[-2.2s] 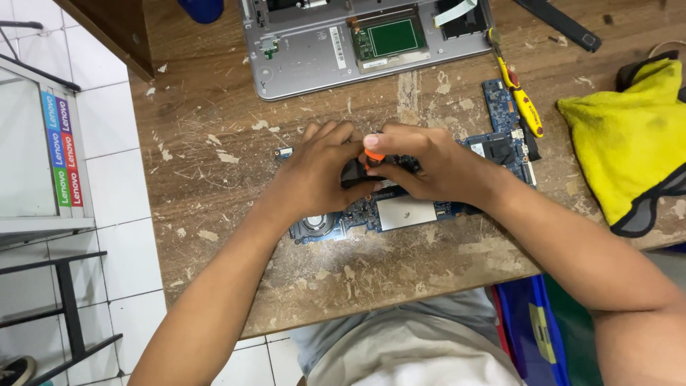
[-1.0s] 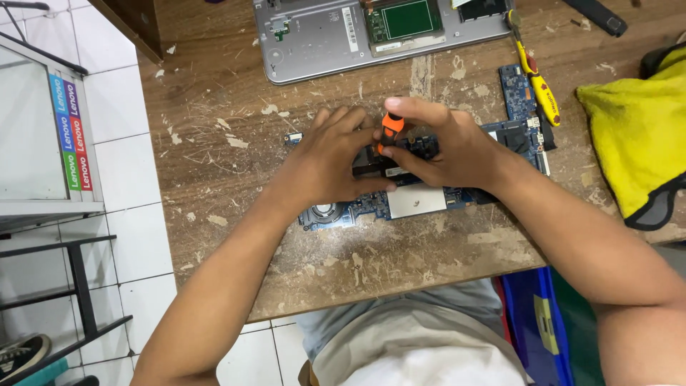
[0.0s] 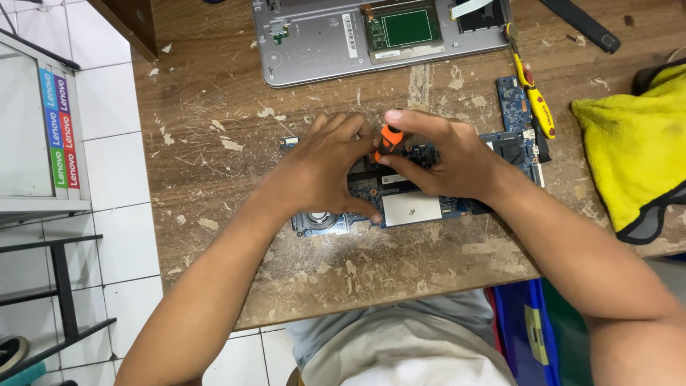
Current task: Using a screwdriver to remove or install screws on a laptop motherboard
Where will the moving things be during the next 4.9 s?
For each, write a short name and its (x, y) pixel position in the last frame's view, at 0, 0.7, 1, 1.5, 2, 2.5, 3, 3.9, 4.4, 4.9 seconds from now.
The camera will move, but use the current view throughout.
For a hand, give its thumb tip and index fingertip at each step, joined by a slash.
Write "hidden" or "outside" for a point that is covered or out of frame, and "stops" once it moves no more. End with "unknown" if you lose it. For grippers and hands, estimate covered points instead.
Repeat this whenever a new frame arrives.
left hand: (375, 227)/(367, 162) (377, 178)/(372, 160) stops
right hand: (388, 157)/(388, 112) (389, 159)/(390, 122) (385, 156)/(388, 116) (386, 159)/(385, 122) (387, 158)/(383, 121) (388, 158)/(385, 120) (387, 162)/(379, 123) (385, 162)/(386, 117) (384, 164)/(385, 128) (385, 161)/(389, 117)

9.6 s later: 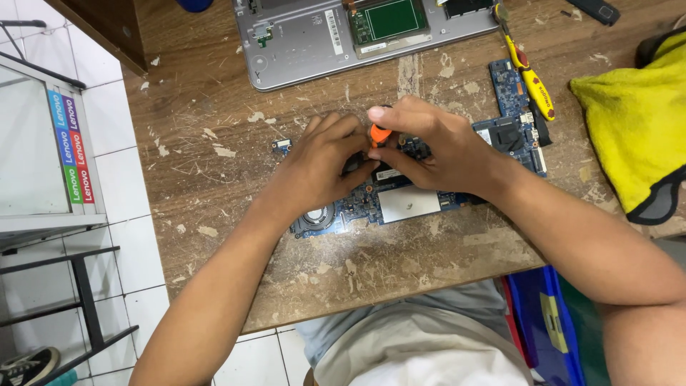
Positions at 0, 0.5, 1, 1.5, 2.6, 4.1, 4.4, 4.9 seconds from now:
right hand: (374, 151)/(369, 111) (377, 149)/(373, 110) (375, 151)/(373, 108) (374, 151)/(372, 111) (375, 159)/(368, 127) (377, 161)/(373, 127) (373, 161)/(370, 127) (372, 160)/(367, 126)

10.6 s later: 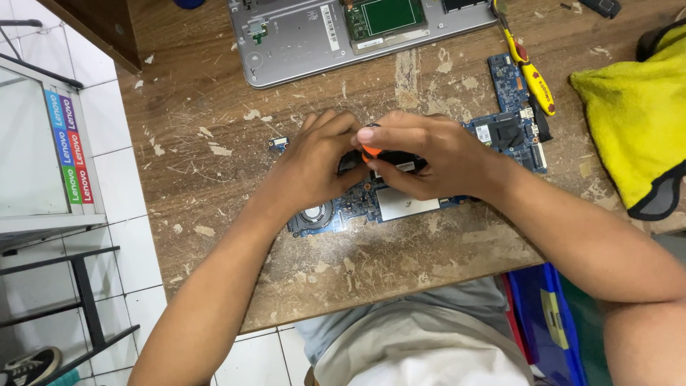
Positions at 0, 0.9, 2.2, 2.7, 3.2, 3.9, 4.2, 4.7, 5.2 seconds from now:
orange and black screwdriver: (370, 150) (374, 143) (406, 118) (405, 119) (401, 121) (416, 93) stops
blue laptop motherboard: (411, 175) (411, 175) (389, 165) (375, 162) stops
left hand: (363, 175)/(359, 158) (363, 175)/(358, 161) (372, 221)/(373, 119) (361, 219)/(364, 123) (361, 221)/(370, 138) (365, 215)/(368, 127) (365, 213)/(370, 127) (371, 208)/(369, 126) (376, 205)/(372, 126)
right hand: (372, 165)/(359, 138) (368, 160)/(366, 130) (387, 134)/(411, 85) (383, 132)/(403, 83) (378, 135)/(393, 91) (396, 111)/(432, 61) stops

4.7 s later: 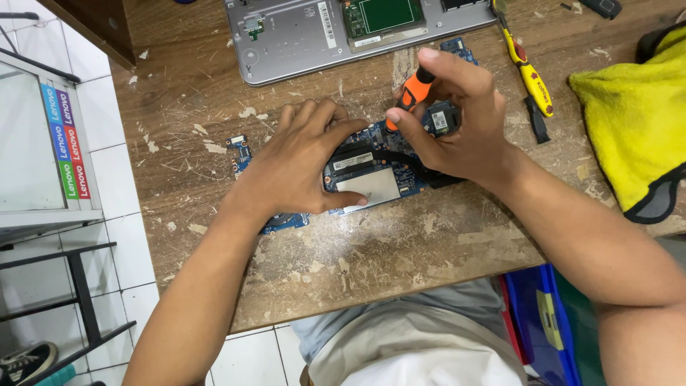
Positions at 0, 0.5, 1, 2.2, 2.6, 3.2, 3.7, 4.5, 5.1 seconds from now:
orange and black screwdriver: (413, 93) (410, 95) (389, 124) (376, 142) (374, 141) (375, 139) (375, 140) (377, 141) (387, 133)
left hand: (367, 207)/(367, 125) (373, 205)/(370, 125) (370, 201)/(369, 124) (371, 202)/(367, 123) (371, 200)/(366, 125) (365, 197)/(367, 137) (368, 197)/(367, 134) (375, 194)/(362, 144) (379, 184)/(371, 148)
right hand: (391, 110)/(427, 63) (390, 112)/(425, 62) (377, 144)/(395, 97) (375, 161)/(370, 125) (373, 161)/(370, 124) (371, 156)/(361, 115) (374, 155)/(361, 119) (379, 157)/(362, 117) (382, 152)/(386, 117)

